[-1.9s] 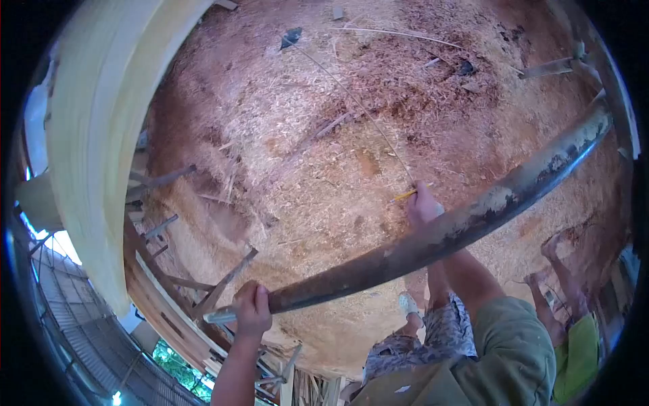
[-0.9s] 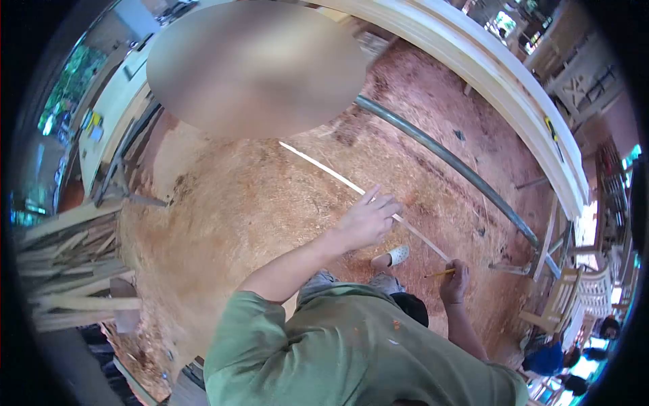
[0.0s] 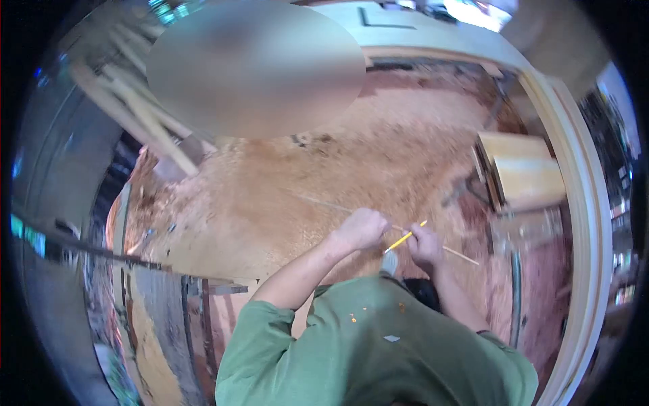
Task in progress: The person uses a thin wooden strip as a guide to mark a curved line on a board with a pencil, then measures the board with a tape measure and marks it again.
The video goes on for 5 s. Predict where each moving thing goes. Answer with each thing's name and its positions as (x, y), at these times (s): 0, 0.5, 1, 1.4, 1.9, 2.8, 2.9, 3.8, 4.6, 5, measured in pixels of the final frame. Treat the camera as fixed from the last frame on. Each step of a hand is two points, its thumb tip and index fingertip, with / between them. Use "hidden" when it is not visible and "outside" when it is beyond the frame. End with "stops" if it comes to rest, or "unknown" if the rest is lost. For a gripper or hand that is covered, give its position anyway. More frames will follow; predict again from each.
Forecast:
thin wooden strip: (380, 221) (324, 211) (278, 157) (256, 125) (223, 99) (228, 43) (229, 41) (235, 40) (246, 64) (249, 65)
yellow pencil: (406, 238) (332, 207) (263, 170) (235, 136) (213, 105) (220, 58) (216, 58) (197, 82) (243, 76) (248, 72)
left hand: (379, 230)/(375, 231) (326, 214)/(323, 216) (262, 166)/(263, 169) (235, 136)/(236, 139) (212, 105)/(212, 107) (217, 55)/(218, 52) (216, 55)/(218, 52) (239, 35)/(240, 33) (245, 56)/(247, 55) (243, 61)/(244, 59)
right hand: (406, 235)/(408, 232) (334, 205)/(331, 203) (268, 163)/(267, 162) (238, 133)/(238, 132) (216, 102)/(216, 102) (217, 54)/(218, 56) (214, 52)/(216, 55) (202, 82)/(200, 85) (248, 73)/(248, 76) (255, 68)/(257, 72)

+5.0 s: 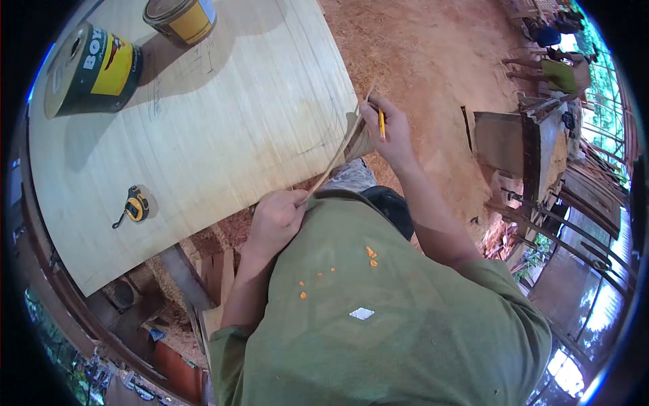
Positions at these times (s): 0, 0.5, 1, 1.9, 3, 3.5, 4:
yellow pencil: (382, 124) (383, 125) (387, 110) (389, 100) (381, 116) (376, 121) (384, 117)
left hand: (304, 205)/(301, 202) (302, 206)/(302, 202) (307, 196)/(308, 190) (313, 191)/(310, 189) (317, 190)/(305, 198) (306, 197)/(303, 195) (303, 193)/(300, 194)
right hand: (362, 108)/(364, 104) (362, 110)/(364, 100) (363, 99)/(363, 89) (362, 90)/(360, 87) (359, 107)/(356, 94) stops

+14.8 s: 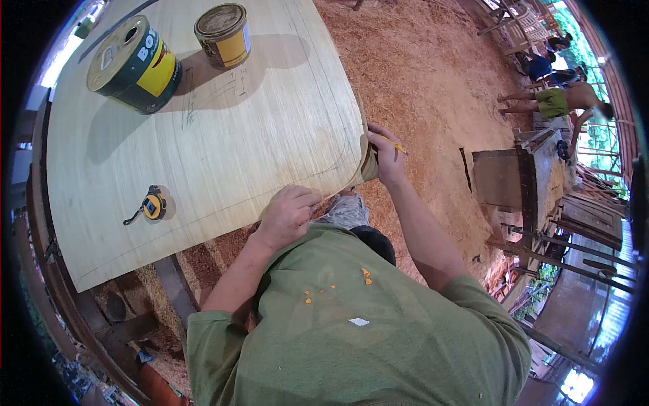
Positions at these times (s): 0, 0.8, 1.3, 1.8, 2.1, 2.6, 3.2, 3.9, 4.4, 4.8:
thin wooden strip: (362, 167) (362, 170) (361, 171) (362, 172) (361, 174) (364, 169) (363, 170) (362, 170) (350, 153) (307, 117)
yellow pencil: (399, 148) (396, 146) (391, 145) (390, 144) (388, 145) (386, 143) (390, 146) (393, 146) stops
left hand: (313, 210)/(315, 207) (313, 206)/(314, 205) (315, 210)/(316, 209) (317, 205)/(319, 206) (315, 204)/(315, 207) (318, 204)/(318, 205) (316, 206)/(312, 205) (317, 205)/(313, 204) (317, 195)/(307, 198) (269, 161)/(262, 165)
right hand: (370, 132)/(364, 124) (370, 132)/(364, 125) (372, 134)/(365, 126) (371, 136)/(365, 126) (369, 136)/(363, 126) (372, 137)/(365, 128) (369, 136)/(363, 130) (372, 134)/(366, 130) (385, 129)/(374, 125) (380, 135)/(372, 134)

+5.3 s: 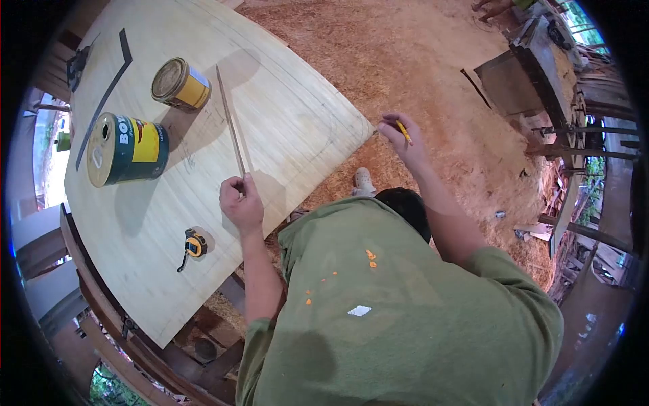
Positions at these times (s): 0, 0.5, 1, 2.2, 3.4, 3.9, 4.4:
yellow pencil: (404, 131) (406, 117) (370, 104) (367, 126) (345, 169) (345, 171) hidden
right hand: (382, 123)/(380, 119) (388, 110)/(385, 113) (362, 104)/(359, 105) (363, 129)/(355, 125) (349, 180)/(339, 161) (347, 184)/(335, 165) (579, 150)/(574, 111)

